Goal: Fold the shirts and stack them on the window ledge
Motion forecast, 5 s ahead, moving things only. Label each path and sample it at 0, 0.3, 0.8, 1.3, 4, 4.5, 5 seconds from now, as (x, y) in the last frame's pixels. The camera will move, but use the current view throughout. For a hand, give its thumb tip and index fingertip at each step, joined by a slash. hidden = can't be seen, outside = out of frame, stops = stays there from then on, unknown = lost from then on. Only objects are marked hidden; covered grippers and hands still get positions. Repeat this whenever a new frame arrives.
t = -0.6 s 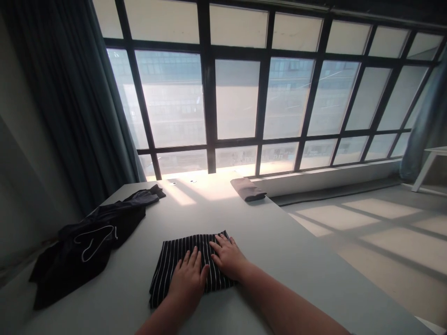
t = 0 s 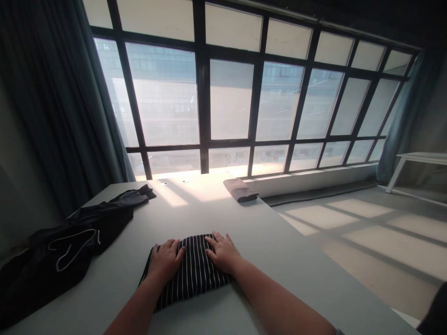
black and white striped shirt: (193, 270) (193, 283) (193, 281) (188, 286) hidden (239, 186) (239, 188)
left hand: (182, 249)/(182, 241) (179, 254)/(176, 258) (184, 256)/(182, 257) (180, 248)/(181, 257) (153, 268)/(149, 283) (151, 271)/(151, 280) (137, 259)/(138, 267)
right hand: (205, 251)/(205, 238) (208, 258)/(203, 246) (214, 255)/(204, 235) (213, 270)/(201, 250) unknown

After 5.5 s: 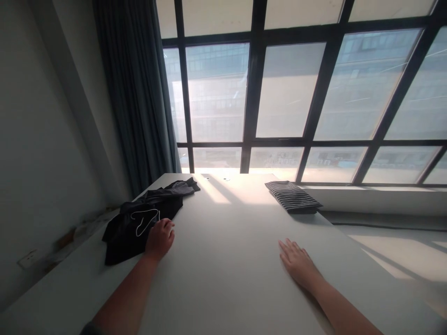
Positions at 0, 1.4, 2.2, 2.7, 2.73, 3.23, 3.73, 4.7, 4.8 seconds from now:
navy polo shirt with white trim: (154, 207) hidden (212, 249) (228, 258) (228, 258) (223, 253) (220, 256) (228, 255) (231, 259)
right hand: (283, 255)/(280, 243) (283, 266)/(278, 251) (249, 295)/(241, 274) (284, 261)/(279, 253) (283, 261)/(275, 251) (237, 277)/(230, 272) (255, 231)/(247, 221) (269, 312)/(254, 301) (276, 317)/(264, 314)

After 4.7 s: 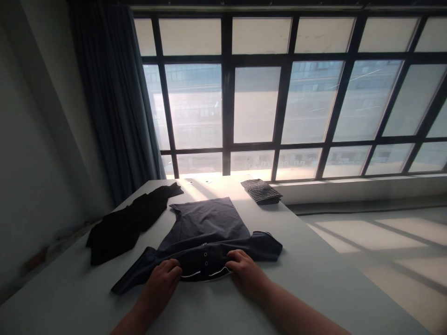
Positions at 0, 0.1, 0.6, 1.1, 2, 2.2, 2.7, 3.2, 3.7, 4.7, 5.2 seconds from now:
navy polo shirt with white trim: (205, 240) (206, 241) (210, 269) (213, 253) (214, 242) (213, 242) (213, 245) (213, 243) stops
left hand: (179, 275)/(183, 275) (179, 274)/(182, 277) (186, 288)/(188, 292) (201, 226)/(196, 221) (190, 244)/(193, 234) (175, 266)/(178, 252) (152, 272)/(164, 261) (161, 249)/(155, 252) (154, 248)/(157, 244) (156, 243)/(158, 232) (150, 251)/(148, 255)
right hand: (234, 274)/(224, 269) (235, 273)/(227, 273) (247, 292)/(245, 295) (227, 232)/(227, 223) (231, 218)/(232, 211) (235, 224)/(234, 215) (266, 245)/(268, 234) (265, 241)/(270, 233) (276, 239)/(274, 237) (277, 237)/(273, 235) (279, 240)/(277, 235)

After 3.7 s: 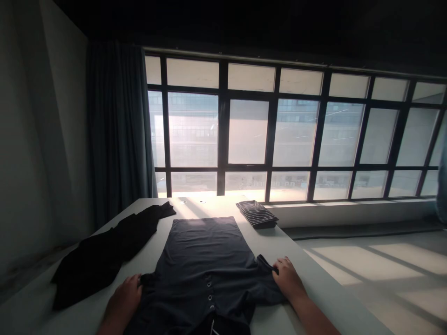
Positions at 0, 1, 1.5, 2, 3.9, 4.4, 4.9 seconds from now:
left hand: (136, 284)/(141, 277) (140, 277)/(143, 262) (131, 287)/(128, 293) (127, 291)/(122, 296) (124, 284)/(120, 295) (124, 282)/(122, 285) (130, 286)/(126, 293)
right hand: (276, 270)/(273, 268) (276, 267)/(273, 265) (279, 271)/(276, 265) (276, 259)/(282, 253) (275, 258)/(272, 260) (279, 257)/(274, 261) (259, 257)/(257, 249)

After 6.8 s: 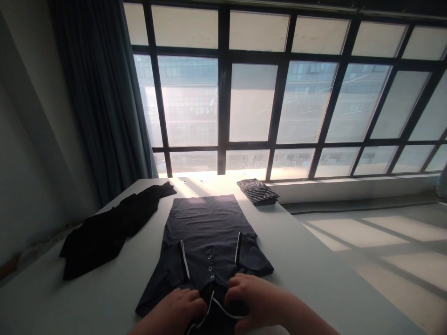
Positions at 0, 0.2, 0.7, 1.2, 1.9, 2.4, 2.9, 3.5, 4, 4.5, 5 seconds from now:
left hand: outside/(204, 321) (196, 325)/(195, 331) (186, 313)/(192, 321) (208, 316)/(221, 294) (186, 269)/(191, 256) (185, 278)/(184, 258) stops
right hand: outside/(226, 310) (242, 321)/(230, 306) (248, 314)/(233, 316) (233, 301)/(227, 302) (234, 275)/(233, 279) (243, 262)/(242, 244) (243, 263)/(242, 244) unknown

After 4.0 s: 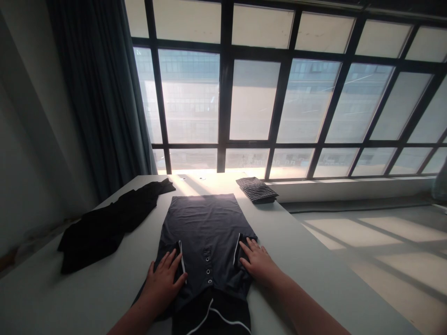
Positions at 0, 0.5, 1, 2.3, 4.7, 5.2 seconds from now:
navy polo shirt with white trim: (207, 254) (207, 253) (207, 254) (207, 254) (206, 263) (205, 267)

